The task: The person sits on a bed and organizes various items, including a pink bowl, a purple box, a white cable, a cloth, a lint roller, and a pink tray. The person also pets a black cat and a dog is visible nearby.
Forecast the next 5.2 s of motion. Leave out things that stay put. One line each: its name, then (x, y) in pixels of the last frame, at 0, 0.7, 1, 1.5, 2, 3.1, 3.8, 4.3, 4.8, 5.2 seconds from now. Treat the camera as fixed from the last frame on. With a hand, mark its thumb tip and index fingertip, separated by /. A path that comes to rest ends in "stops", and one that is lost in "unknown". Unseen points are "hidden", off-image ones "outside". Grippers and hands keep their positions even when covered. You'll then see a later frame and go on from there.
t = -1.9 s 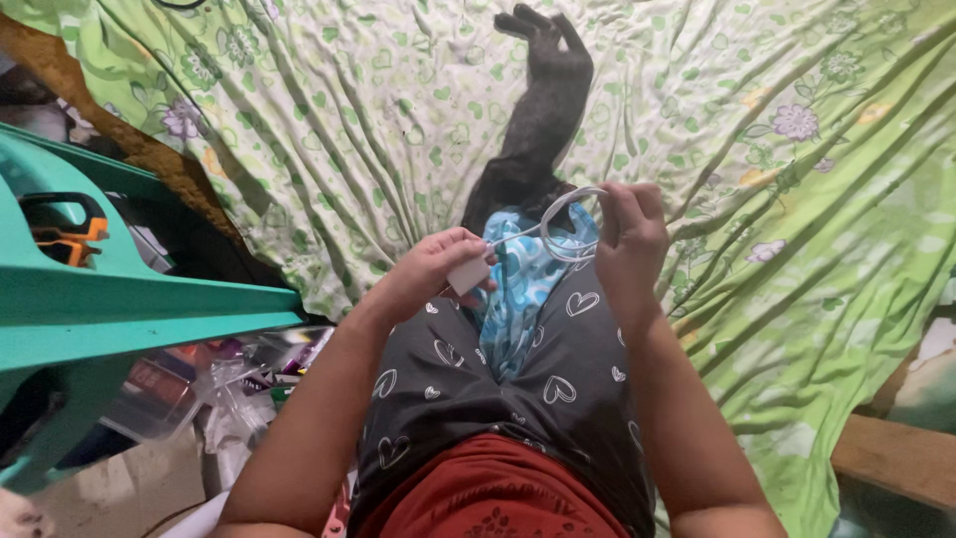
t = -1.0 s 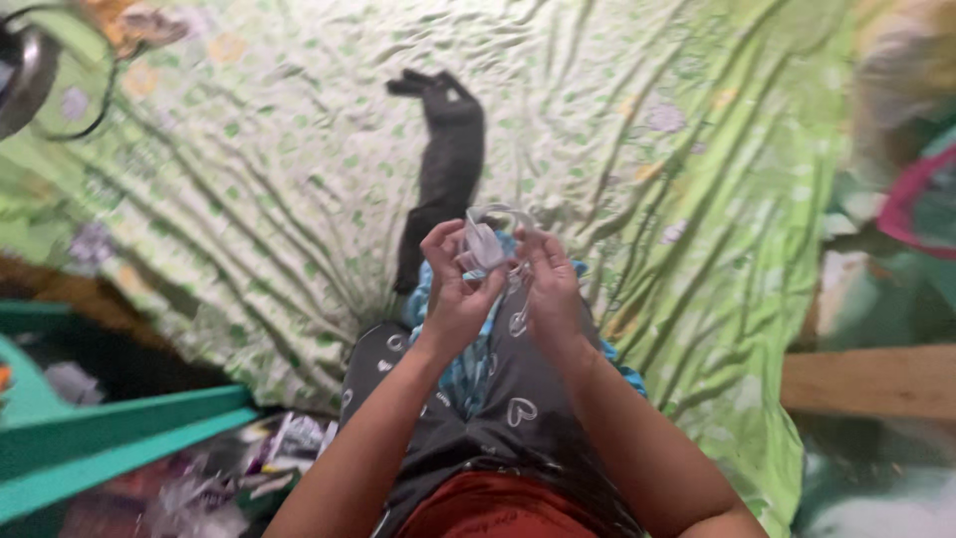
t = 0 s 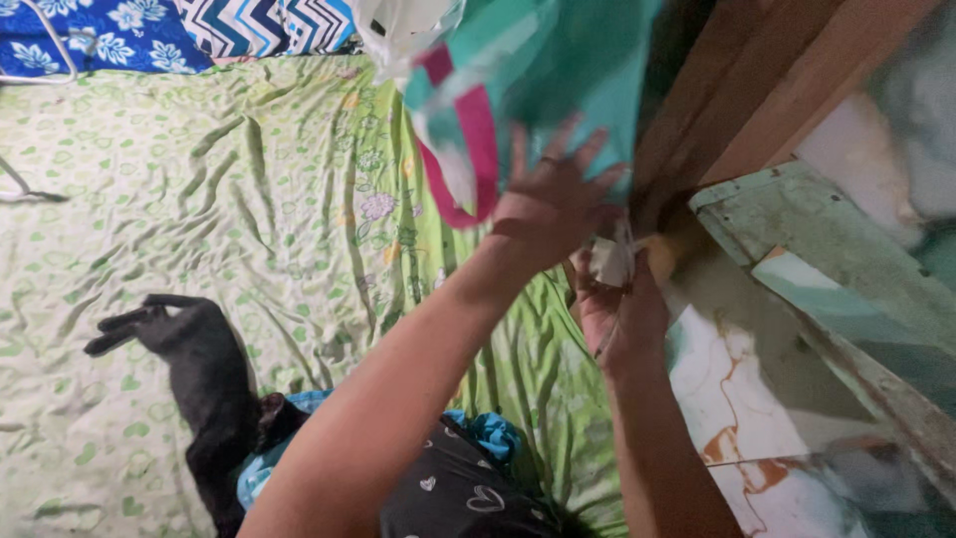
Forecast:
white charger with coiled cable: (612, 257) (617, 89) hidden hidden hidden hidden hidden hidden hidden hidden
teal tote bag with pink handles: (538, 90) (495, 59) (524, 78) (467, 185) hidden hidden hidden hidden hidden hidden
left hand: (619, 220)/(627, 160) (490, 165)/(530, 108) (515, 195)/(543, 159) (279, 330)/(257, 290) outside outside outside outside outside outside
right hand: (641, 255)/(624, 235) (592, 105)/(630, 63) (471, 180)/(497, 151) (242, 282)/(237, 237) (84, 466)/(63, 450) outside outside outside outside outside

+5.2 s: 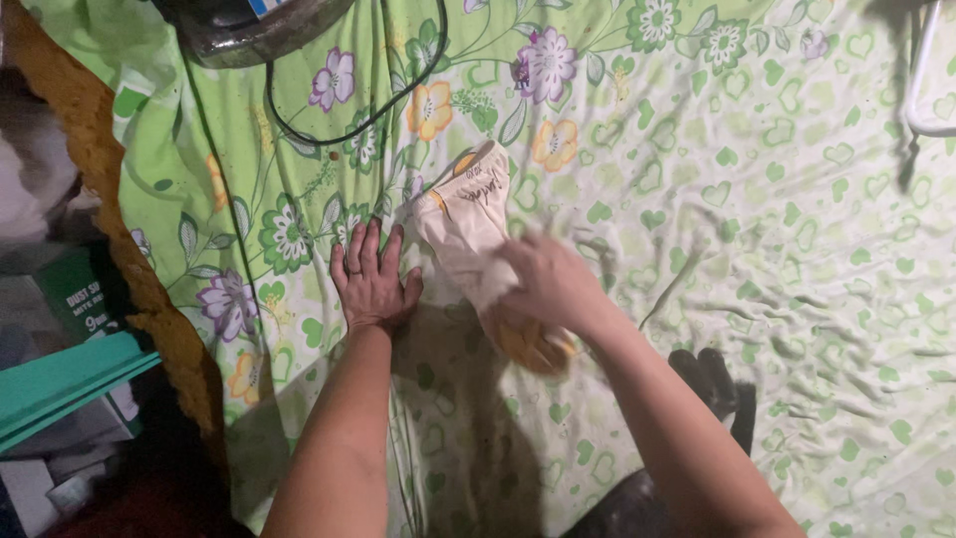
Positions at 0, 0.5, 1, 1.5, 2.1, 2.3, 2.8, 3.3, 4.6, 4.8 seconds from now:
cream and yellow cloth: (485, 254) (466, 321) (486, 277) (476, 280) (421, 535) outside outside outside outside outside
left hand: (416, 272)/(396, 230) (414, 269)/(395, 231) (400, 267)/(398, 231) (415, 264)/(397, 226) outside/(403, 532) outside outside outside outside outside
right hand: (512, 298)/(499, 261) (456, 308)/(435, 285) (514, 105)/(506, 82) (462, 325)/(487, 294) outside outside outside outside outside outside

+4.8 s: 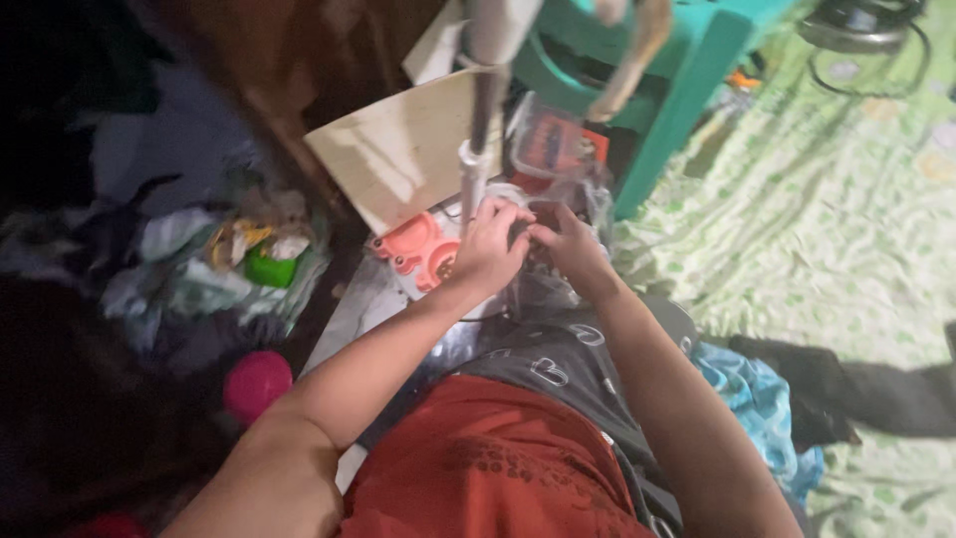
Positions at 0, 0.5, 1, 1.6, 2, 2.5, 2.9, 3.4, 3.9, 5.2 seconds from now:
left hand: (527, 236)/(527, 220) (637, 254)/(647, 233) (740, 264)/(749, 249) (810, 193)/(812, 162) (901, 122)/(907, 97) (939, 106)/(951, 90) (935, 108)/(951, 91) (933, 109)/(949, 92) (927, 111)/(944, 93) (925, 110)/(941, 92)
right hand: (535, 232)/(536, 213) (647, 240)/(652, 221) (786, 276)/(789, 266) (826, 230)/(838, 222) (907, 146)/(930, 135) outside outside outside outside (938, 161)/(942, 159)

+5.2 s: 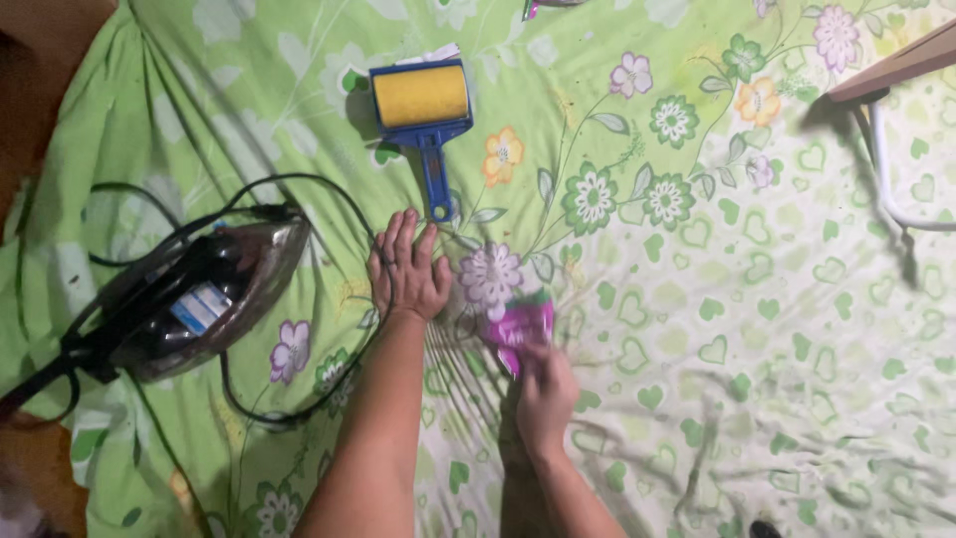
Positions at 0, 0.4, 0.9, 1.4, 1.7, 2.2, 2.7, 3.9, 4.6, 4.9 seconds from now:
purple Whiskas pouch: (521, 329) (518, 357) (514, 491) outside outside outside outside outside stops
left hand: (447, 257)/(434, 223) (456, 279)/(434, 242) outside outside outside outside outside outside outside outside
right hand: (527, 343)/(528, 335) (519, 356)/(520, 349) (515, 455)/(521, 449) outside outside outside outside outside outside outside

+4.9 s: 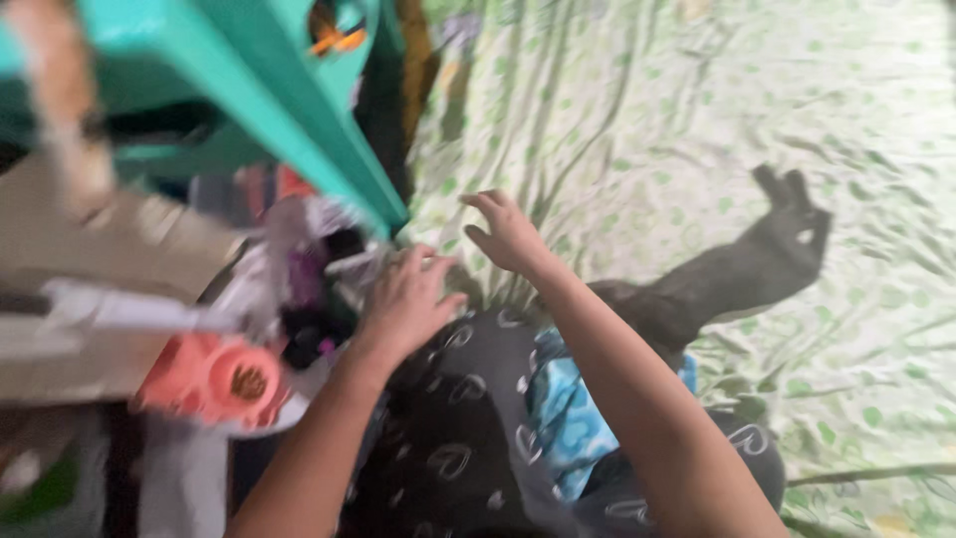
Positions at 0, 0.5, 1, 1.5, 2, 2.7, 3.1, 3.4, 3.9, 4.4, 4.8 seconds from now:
blue and yellow lint roller: hidden hidden hidden outside outside (597, 134) (529, 200) (279, 331) (257, 355) (282, 356) (250, 378)
clear plastic bag of wrappers: (321, 284) (321, 284) (321, 284) (321, 284) (321, 284) (321, 284) (321, 284) (321, 284) (320, 308) (317, 320) (318, 324)
left hand: (460, 300)/(450, 264) (572, 142)/(559, 106) (613, 4)/outside outside outside (541, 199)/(541, 175) (481, 310)/(485, 288) (328, 404)/(320, 388) (288, 403)/(278, 404) (305, 392)/(301, 391) (224, 403)/(217, 396)
right hand: (468, 233)/(464, 199) (579, 148)/(598, 115) (619, 9)/outside outside (636, 13)/(642, 9) (568, 187)/(565, 185) (508, 308)/(505, 288) (358, 424)/(347, 391) (309, 427)/(306, 404) (319, 410)/(316, 387) (366, 349)/(358, 335)

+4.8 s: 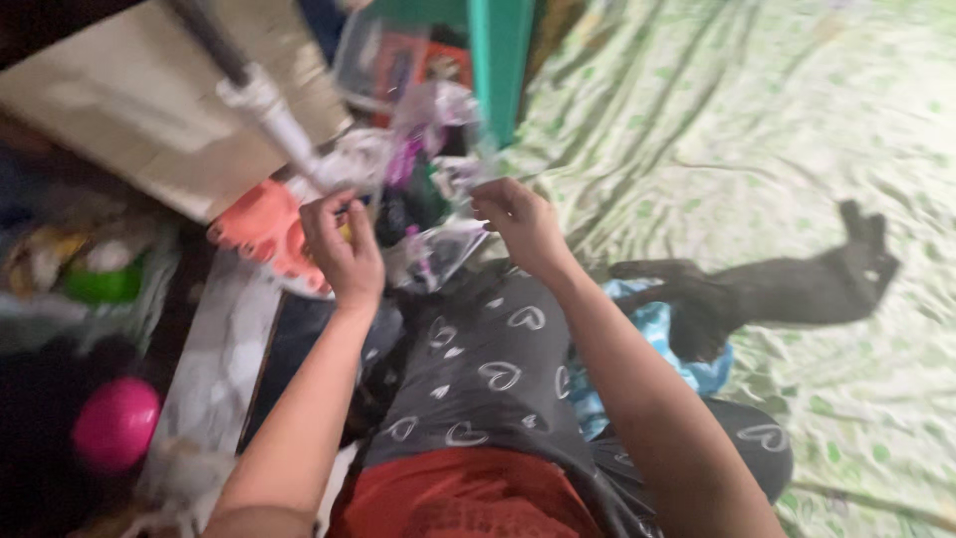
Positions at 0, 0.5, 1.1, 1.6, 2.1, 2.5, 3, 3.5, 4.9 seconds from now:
pink wrapper strip: hidden hidden hidden outside outside outside outside outside (702, 159)
left hand: (356, 209)/(351, 202) (660, 185)/(668, 159) (741, 78)/(738, 39) outside outside outside outside outside (652, 174)/(664, 142)
right hand: (484, 207)/(478, 195) (670, 176)/(676, 161) (745, 79)/(775, 65) outside outside outside outside outside (686, 169)/(687, 169)

